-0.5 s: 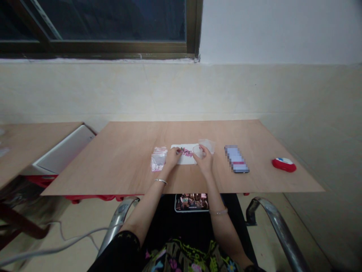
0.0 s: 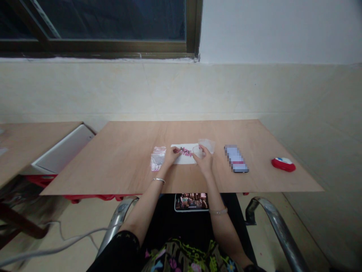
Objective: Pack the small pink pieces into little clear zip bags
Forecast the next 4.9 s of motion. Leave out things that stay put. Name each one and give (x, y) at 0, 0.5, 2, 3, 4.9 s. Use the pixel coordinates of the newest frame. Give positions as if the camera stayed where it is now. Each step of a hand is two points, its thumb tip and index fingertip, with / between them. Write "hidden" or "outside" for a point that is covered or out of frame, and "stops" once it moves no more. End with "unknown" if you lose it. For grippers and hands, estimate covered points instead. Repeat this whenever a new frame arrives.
left hand: (181, 153)/(180, 151) (181, 150)/(181, 148) (188, 147)/(188, 148) (186, 158)/(187, 155) (190, 155)/(188, 156)

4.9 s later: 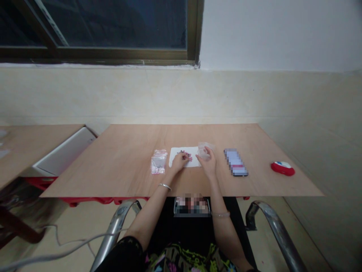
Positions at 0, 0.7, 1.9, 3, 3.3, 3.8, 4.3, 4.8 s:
left hand: (190, 159)/(189, 160) (197, 146)/(197, 148) (189, 158)/(188, 158) (196, 150)/(195, 150) (187, 150)/(187, 150) (185, 156)/(184, 156) (192, 147)/(191, 148) (188, 149)/(188, 150)

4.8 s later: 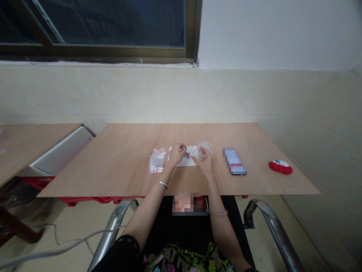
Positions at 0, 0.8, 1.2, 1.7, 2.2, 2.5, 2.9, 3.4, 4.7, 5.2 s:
small clear zip bag: (199, 153) (199, 153) (196, 154) (197, 155) (194, 156) (192, 155) (191, 154) (188, 157) (189, 168) (189, 169)
left hand: (186, 149)/(187, 149) (186, 154)/(182, 154) (192, 149)/(192, 147) (197, 153)/(194, 154) (192, 150)/(191, 151) (188, 147)/(187, 145) (191, 159)/(191, 158) (190, 162)/(189, 161) (191, 168)/(191, 166) (191, 168)/(191, 168)
right hand: (193, 156)/(200, 147) (192, 156)/(200, 148) (191, 157)/(198, 148) (192, 157)/(198, 147) (194, 154)/(200, 146) (195, 155)/(195, 151) (196, 154)/(196, 152) (193, 164)/(193, 159) (194, 169)/(192, 161) (191, 169)/(192, 160)

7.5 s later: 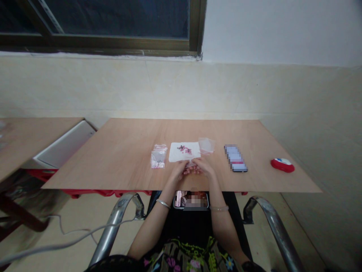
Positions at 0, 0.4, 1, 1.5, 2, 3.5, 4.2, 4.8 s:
small clear zip bag: (191, 165) (192, 158) (192, 154) (189, 154) (188, 155) (189, 156) (186, 157) (160, 162)
left hand: (192, 160)/(193, 164) (192, 159)/(193, 161) (186, 151)/(187, 150) (185, 152)/(185, 152) (183, 151)/(183, 152) (188, 151)/(189, 152) (181, 150)/(182, 152) (156, 156)/(156, 156)
right hand: (191, 160)/(190, 165) (198, 150)/(198, 150) (197, 148)/(196, 147) (195, 149)/(194, 148) (194, 149)/(193, 149) (192, 148)/(191, 149) (193, 148)/(190, 150) (165, 156)/(163, 159)

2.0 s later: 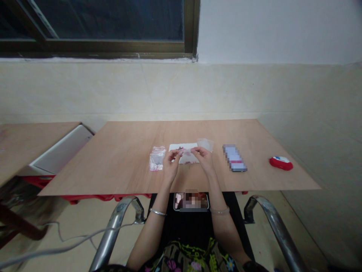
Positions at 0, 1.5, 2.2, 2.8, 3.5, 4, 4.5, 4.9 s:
small clear zip bag: (187, 156) (188, 158) (185, 158) (159, 164) (157, 164) (157, 160) (156, 164) (156, 164)
left hand: (181, 153)/(182, 153) (186, 153)/(188, 154) (180, 152)/(181, 153) (154, 159)/(155, 158) (150, 160)/(147, 156) (154, 157)/(154, 153) (193, 151)/(195, 148) (186, 153)/(188, 150)
right hand: (192, 151)/(191, 150) (190, 150)/(189, 151) (192, 149)/(189, 151) (163, 158)/(162, 161) (166, 161)/(165, 159) (196, 152)/(195, 146) (205, 153)/(206, 151) (205, 153)/(206, 154)

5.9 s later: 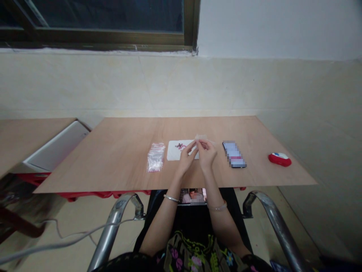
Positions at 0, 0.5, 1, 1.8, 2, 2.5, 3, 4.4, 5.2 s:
small clear zip bag: (203, 145) (197, 146) (193, 149) (189, 146) (189, 143) (190, 151) (201, 145) (203, 144) (199, 143)
left hand: (198, 148)/(198, 140) (194, 147)/(195, 140) (195, 149)/(197, 145) (181, 147)/(184, 144) (182, 148)/(185, 143) (185, 151)/(191, 145) (179, 148)/(178, 145) (182, 143)/(181, 141) (181, 138)/(180, 136)
right hand: (200, 142)/(199, 142) (194, 145)/(195, 143) (194, 146)/(192, 148) (190, 148)/(187, 150) (189, 150)/(187, 145) (188, 153)/(184, 142) (195, 146)/(203, 135) (197, 144)/(207, 136) (192, 145)/(204, 137)

